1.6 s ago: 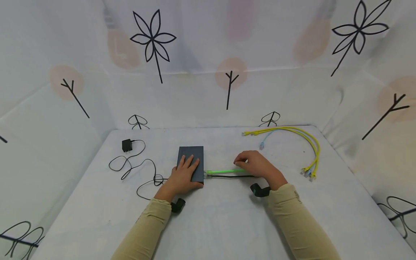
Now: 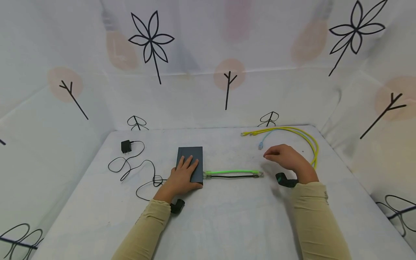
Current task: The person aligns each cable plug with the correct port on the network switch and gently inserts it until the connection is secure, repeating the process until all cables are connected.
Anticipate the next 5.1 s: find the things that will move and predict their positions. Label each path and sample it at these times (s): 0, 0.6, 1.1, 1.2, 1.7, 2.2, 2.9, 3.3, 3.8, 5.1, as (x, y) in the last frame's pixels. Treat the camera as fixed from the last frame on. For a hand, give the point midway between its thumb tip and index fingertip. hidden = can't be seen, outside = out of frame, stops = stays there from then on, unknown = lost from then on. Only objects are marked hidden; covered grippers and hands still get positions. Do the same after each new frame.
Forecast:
right hand: (271, 158) (282, 157) (290, 158) (292, 158) (300, 160) (308, 163) (313, 169) (313, 170) (308, 168) (305, 164)

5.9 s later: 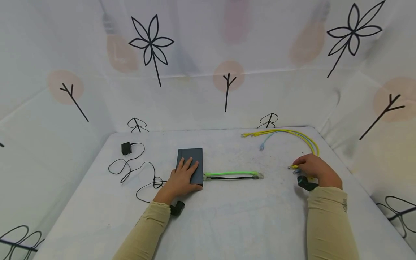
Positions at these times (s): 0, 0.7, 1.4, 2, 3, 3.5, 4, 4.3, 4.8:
yellow ethernet cable: (298, 136) (298, 135) (298, 136) (297, 136) (291, 139) (286, 139) (282, 140) (280, 141) (276, 142)
right hand: (303, 168) (301, 160) (292, 158) (281, 159) (261, 160) (254, 162) (247, 163) (244, 164) (240, 166)

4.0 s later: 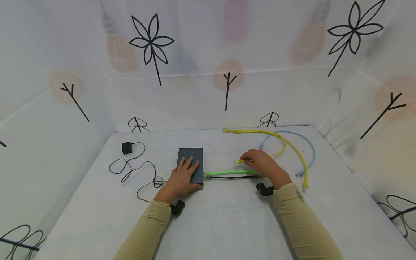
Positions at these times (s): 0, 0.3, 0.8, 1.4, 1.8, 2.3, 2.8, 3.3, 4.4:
yellow ethernet cable: (282, 139) (280, 140) (277, 141) (274, 142) (272, 143) (269, 143) (267, 143) (265, 144) (262, 144)
right hand: (248, 163) (245, 163) (240, 165) (235, 167) (232, 168) (228, 168) (224, 169) (220, 170) (217, 171)

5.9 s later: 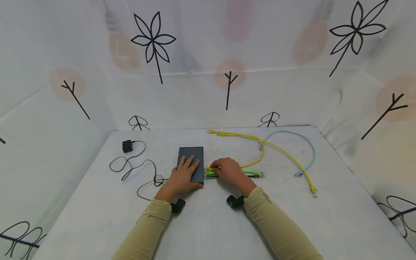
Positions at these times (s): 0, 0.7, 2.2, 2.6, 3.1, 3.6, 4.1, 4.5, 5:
right hand: (217, 170) (215, 170) (214, 169) (214, 170) (216, 171) (222, 171) (231, 167) (240, 163) (248, 160)

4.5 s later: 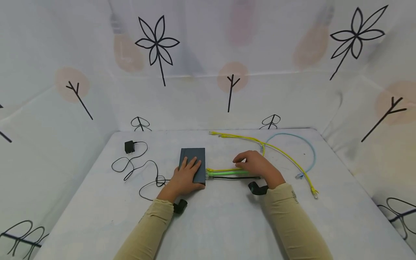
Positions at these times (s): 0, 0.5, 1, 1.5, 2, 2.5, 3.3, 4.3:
right hand: (241, 164) (250, 161) (260, 159) (268, 158) (275, 158) (284, 157) (294, 158) (300, 164)

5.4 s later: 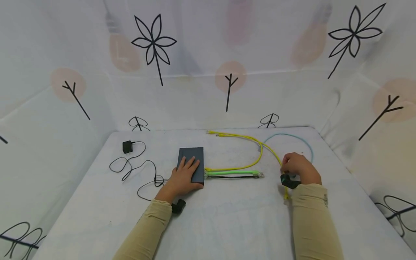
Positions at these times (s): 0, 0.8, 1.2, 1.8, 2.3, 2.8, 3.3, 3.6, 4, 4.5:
yellow ethernet cable: (268, 148) (262, 145) (262, 145) (262, 145) (263, 144) (257, 140) (249, 139) (248, 139) stops
right hand: (291, 170) (274, 173) (277, 178) (276, 179) (275, 169) (267, 150) (257, 147) (253, 147) (251, 147) (242, 149)

